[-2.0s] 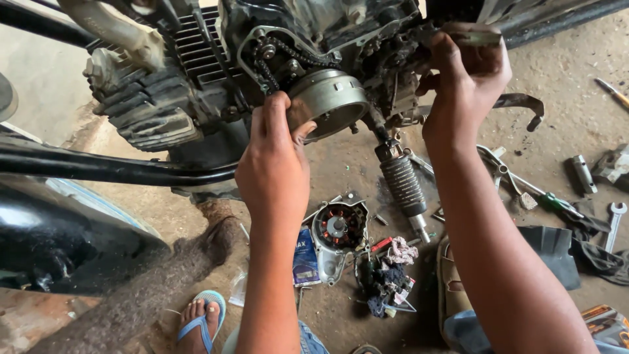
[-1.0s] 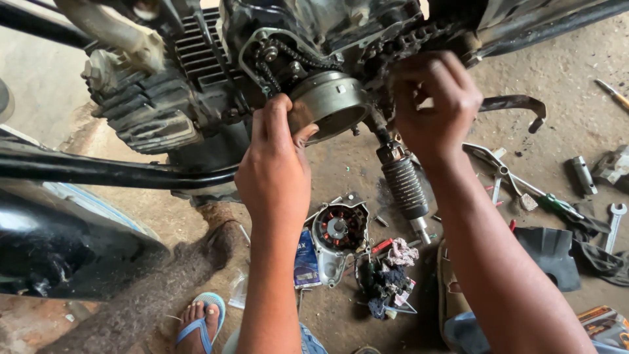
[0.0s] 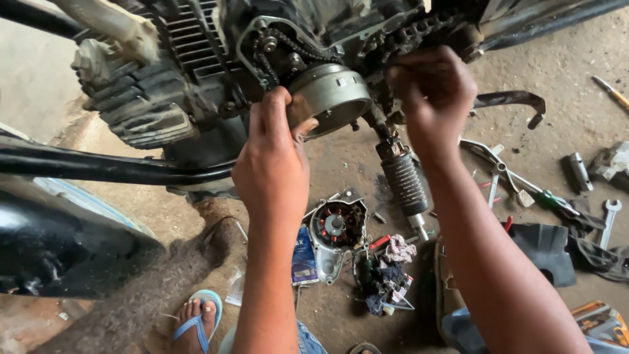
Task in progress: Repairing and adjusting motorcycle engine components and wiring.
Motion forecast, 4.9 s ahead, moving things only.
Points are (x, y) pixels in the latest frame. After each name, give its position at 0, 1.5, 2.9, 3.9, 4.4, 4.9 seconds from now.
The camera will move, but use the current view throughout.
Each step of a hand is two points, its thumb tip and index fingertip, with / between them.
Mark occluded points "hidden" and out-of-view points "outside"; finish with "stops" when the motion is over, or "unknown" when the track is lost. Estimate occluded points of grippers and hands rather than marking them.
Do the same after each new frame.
small flat metal scraper blade: (413, 67) (448, 156) (452, 149) (363, 170) (311, 182) (353, 185)
left hand: (305, 121)/(283, 92) (317, 124)/(292, 101) (308, 124)/(288, 99) (295, 137)/(285, 94) (292, 132)/(276, 102) (288, 129)/(284, 90)
right hand: (402, 72)/(404, 66) (447, 160)/(444, 157) (467, 147)/(466, 153) (331, 176)/(349, 118) (313, 204)/(300, 141) (346, 201)/(317, 152)

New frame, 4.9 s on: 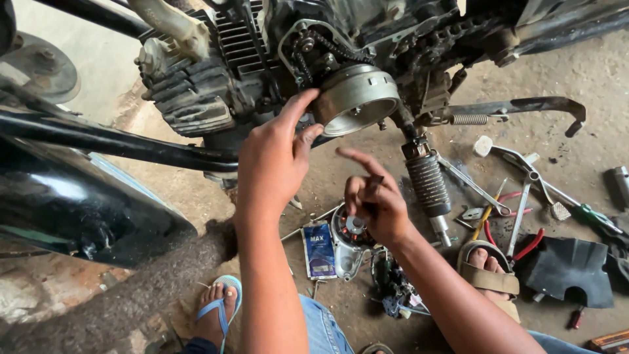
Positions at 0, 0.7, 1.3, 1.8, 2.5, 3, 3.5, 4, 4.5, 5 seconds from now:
small flat metal scraper blade: (374, 184) (349, 178) hidden hidden hidden hidden hidden hidden hidden (366, 166)
crumpled dark and pink rag: (396, 290) (396, 290) (396, 290) (407, 284) (406, 272) stops
left hand: (314, 126)/(313, 88) (317, 129)/(320, 92) (322, 128)/(317, 92) (319, 131)/(316, 98) (322, 125)/(319, 90) (320, 125)/(318, 91) (322, 127)/(318, 90) (319, 127)/(318, 92) (322, 124)/(327, 91) (329, 119)/(325, 91)
right hand: (366, 199)/(341, 150) (339, 192)/(333, 129) (352, 219)/(333, 205) (415, 301)/(402, 295) (408, 280)/(407, 280) (403, 285)/(397, 278) (379, 159)/(387, 100) (346, 180)/(365, 111) (317, 194)/(341, 119) (362, 179)/(341, 114)

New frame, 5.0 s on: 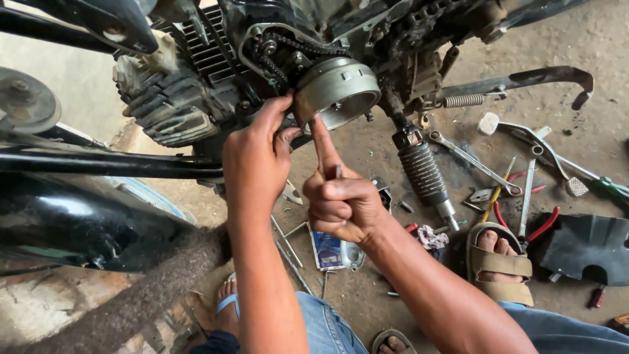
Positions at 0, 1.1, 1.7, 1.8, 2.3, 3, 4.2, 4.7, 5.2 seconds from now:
crumpled dark and pink rag: (425, 246) (420, 266) (419, 263) (420, 262) (407, 269) stops
left hand: (297, 125)/(288, 95) (302, 136)/(292, 103) (304, 134)/(294, 100) (306, 134)/(296, 100) (308, 130)/(296, 97) (301, 133)/(295, 101) (297, 135)/(297, 102) (294, 139)/(297, 100) (294, 142)/(298, 102)
right hand: (329, 191)/(310, 118) (420, 276)/(422, 278) (404, 268)/(402, 261) (403, 270)/(402, 264) (361, 183)/(353, 156) (347, 176)/(353, 111) (360, 147)/(364, 115) (360, 151)/(365, 100) (344, 167)/(342, 113)

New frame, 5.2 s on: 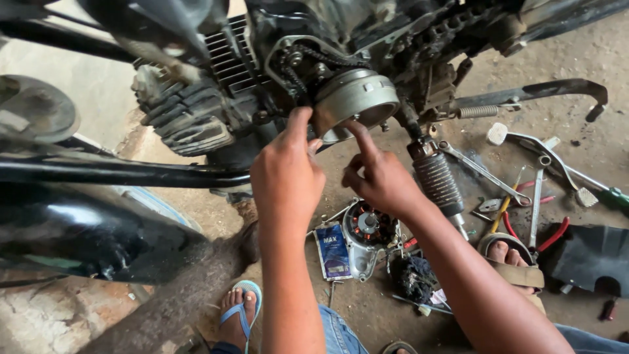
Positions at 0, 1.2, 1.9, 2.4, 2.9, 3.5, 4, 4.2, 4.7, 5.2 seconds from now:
small flat metal scraper blade: hidden hidden (380, 169) hidden hidden hidden hidden hidden (447, 74) outside
left hand: (303, 151)/(308, 111) (313, 143)/(312, 109) (316, 141)/(311, 111) (311, 146)/(309, 113) (306, 148)/(303, 113) (342, 144)/(307, 131) (340, 130)/(308, 113) (341, 131)/(317, 128) (324, 114)/(316, 98) (332, 112)/(321, 96)
right hand: (351, 175)/(350, 121) (377, 145)/(374, 117) (377, 167)/(358, 153) (392, 259)/(402, 259) (408, 282)/(406, 281) (428, 266)/(415, 260) (520, 288)/(500, 263) (577, 301)/(549, 278) (445, 102)/(441, 105) outside/(477, 17)

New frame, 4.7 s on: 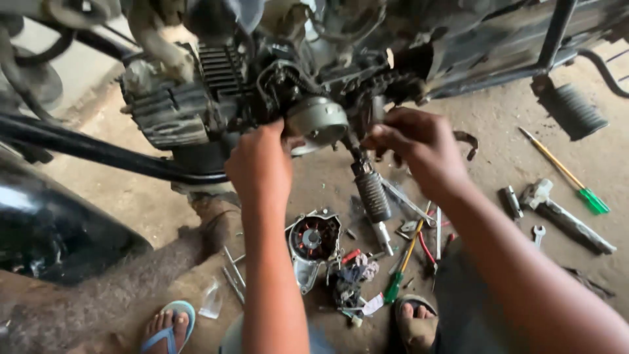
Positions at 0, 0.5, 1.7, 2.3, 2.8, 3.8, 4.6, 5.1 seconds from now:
small flat metal scraper blade: (377, 112) (407, 62) (381, 81) (375, 71) (381, 69) (346, 72) (341, 75) (347, 78)
left hand: (287, 131)/(282, 118) (294, 131)/(286, 117) (295, 135)/(286, 135) (294, 137)/(287, 140) (294, 137)/(287, 132) (291, 138)/(281, 128) (291, 138)/(282, 133) (288, 136)/(283, 136)
right hand: (376, 131)/(373, 134) (397, 67)/(397, 79) (390, 80)/(391, 72) (398, 73)/(398, 67) (398, 68)/(405, 60) (352, 79)/(358, 71) (347, 77)/(357, 70) (339, 81)/(347, 73)

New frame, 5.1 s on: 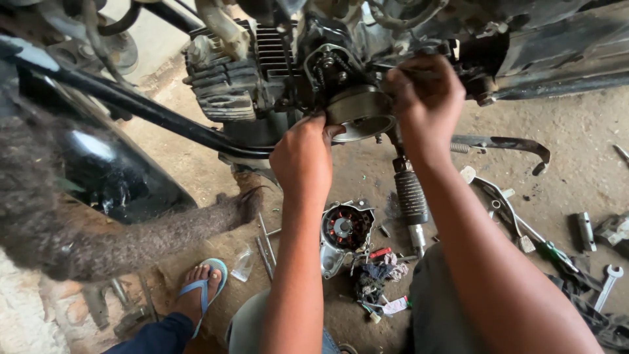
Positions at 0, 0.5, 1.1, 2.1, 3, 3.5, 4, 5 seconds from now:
small flat metal scraper blade: (401, 72) (420, 72) (372, 108) hidden hidden hidden hidden hidden
left hand: (330, 126)/(326, 125) (333, 123)/(322, 123) (335, 129)/(339, 115) (292, 113)/(275, 88) (410, 72)/(393, 39) (350, 100)/(343, 83) (353, 142)/(350, 88) (369, 142)/(345, 87)
right hand: (391, 74)/(402, 66) (403, 74)/(437, 57) (364, 117)/(388, 95) (374, 234)/(371, 228) (366, 164)/(370, 156) (375, 150)/(379, 147) (402, 115)/(397, 120) outside

